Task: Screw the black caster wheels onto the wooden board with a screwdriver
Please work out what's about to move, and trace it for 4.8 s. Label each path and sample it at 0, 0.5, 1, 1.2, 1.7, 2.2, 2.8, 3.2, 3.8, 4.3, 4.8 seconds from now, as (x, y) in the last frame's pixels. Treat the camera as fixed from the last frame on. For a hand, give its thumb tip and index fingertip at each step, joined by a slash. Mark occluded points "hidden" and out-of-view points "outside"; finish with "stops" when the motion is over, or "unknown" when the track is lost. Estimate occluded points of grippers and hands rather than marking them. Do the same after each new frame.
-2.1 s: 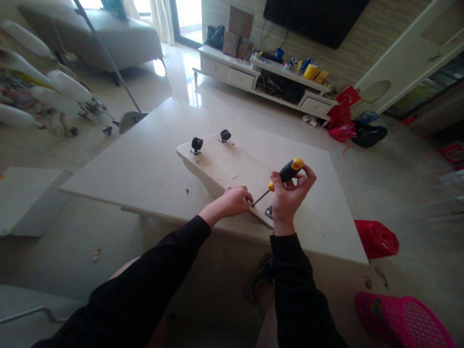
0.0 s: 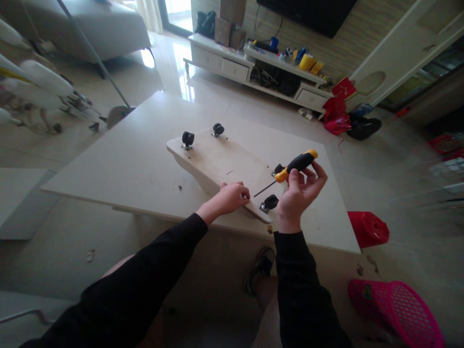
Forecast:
long black screw: hidden hidden hidden hidden hidden (246, 196) (247, 196) (244, 190) (242, 187) (241, 182) (231, 170)
left hand: (247, 200)/(248, 202) (246, 200)/(250, 202) (247, 201)/(249, 201) (247, 200)/(248, 202) (249, 198)/(249, 199) (246, 190)/(248, 192) (246, 190)/(248, 194) (243, 187)/(245, 188) (241, 184)/(243, 186) (240, 177)/(242, 180) (230, 166)/(231, 168)

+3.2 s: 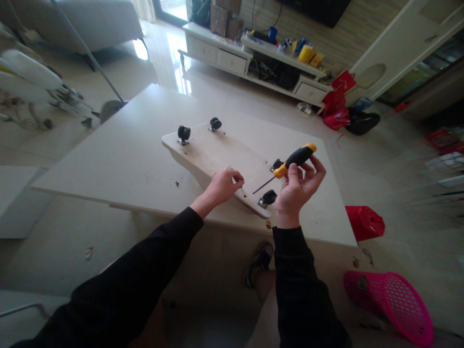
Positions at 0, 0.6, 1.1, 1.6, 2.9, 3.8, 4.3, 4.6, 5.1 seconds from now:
yellow and black screwdriver: (286, 167) (286, 167) (284, 167) (285, 172) (292, 174) (291, 175) (293, 175) (289, 176) (284, 175)
long black screw: (242, 186) (240, 183) (239, 178) (228, 166) (246, 192) hidden hidden (245, 196) (245, 195)
left hand: (241, 182)/(243, 184) (239, 179)/(241, 182) (238, 173)/(240, 175) (227, 161)/(229, 164) (247, 189)/(249, 191) (245, 195)/(249, 197) (243, 196)/(248, 197) (240, 197)/(246, 192) (233, 193)/(239, 189)
right hand: (291, 165)/(309, 158) (291, 165)/(309, 158) (289, 166)/(308, 159) (290, 170)/(313, 164) (298, 174)/(325, 167) (298, 175)/(325, 166) (298, 176)/(328, 165) (295, 176)/(323, 162) (289, 177)/(318, 159)

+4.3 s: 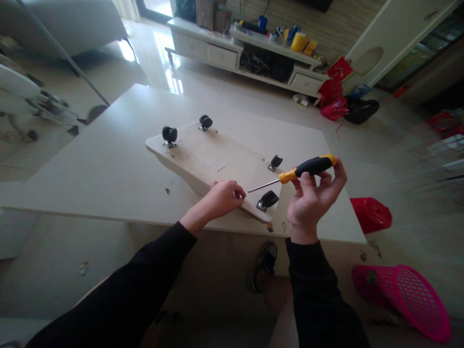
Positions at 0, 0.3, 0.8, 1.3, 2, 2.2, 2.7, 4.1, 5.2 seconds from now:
yellow and black screwdriver: (294, 174) (289, 175) (284, 175) (284, 176) (282, 176) (280, 175) (276, 172) (266, 171) (272, 174)
left hand: (240, 200)/(246, 201) (237, 201)/(243, 195) (229, 197)/(236, 192) (241, 201)/(244, 198) (239, 207)/(244, 197) stops
right hand: (300, 175)/(334, 160) (296, 175)/(328, 157) (290, 177)/(322, 155) (288, 178)/(323, 157) (287, 178)/(319, 156) (282, 177)/(314, 153) (289, 168)/(302, 146) (272, 158)/(288, 147) (277, 163)/(295, 153)

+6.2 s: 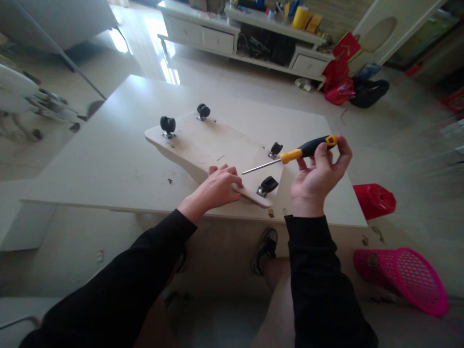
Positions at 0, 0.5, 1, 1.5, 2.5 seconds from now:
yellow and black screwdriver: (294, 155) (293, 161) (292, 162) (293, 162) (284, 162)
small dark screw: (170, 181) (170, 181) (171, 181) (190, 181) (237, 179)
left hand: (239, 194)/(242, 192) (169, 157)/(168, 157) (173, 184)/(169, 184) (179, 179)/(178, 179) (235, 183)/(240, 169)
right hand: (319, 144)/(336, 138) (319, 155)/(326, 156) (316, 156)/(324, 156) (319, 155)/(326, 157) (306, 153)/(318, 149)

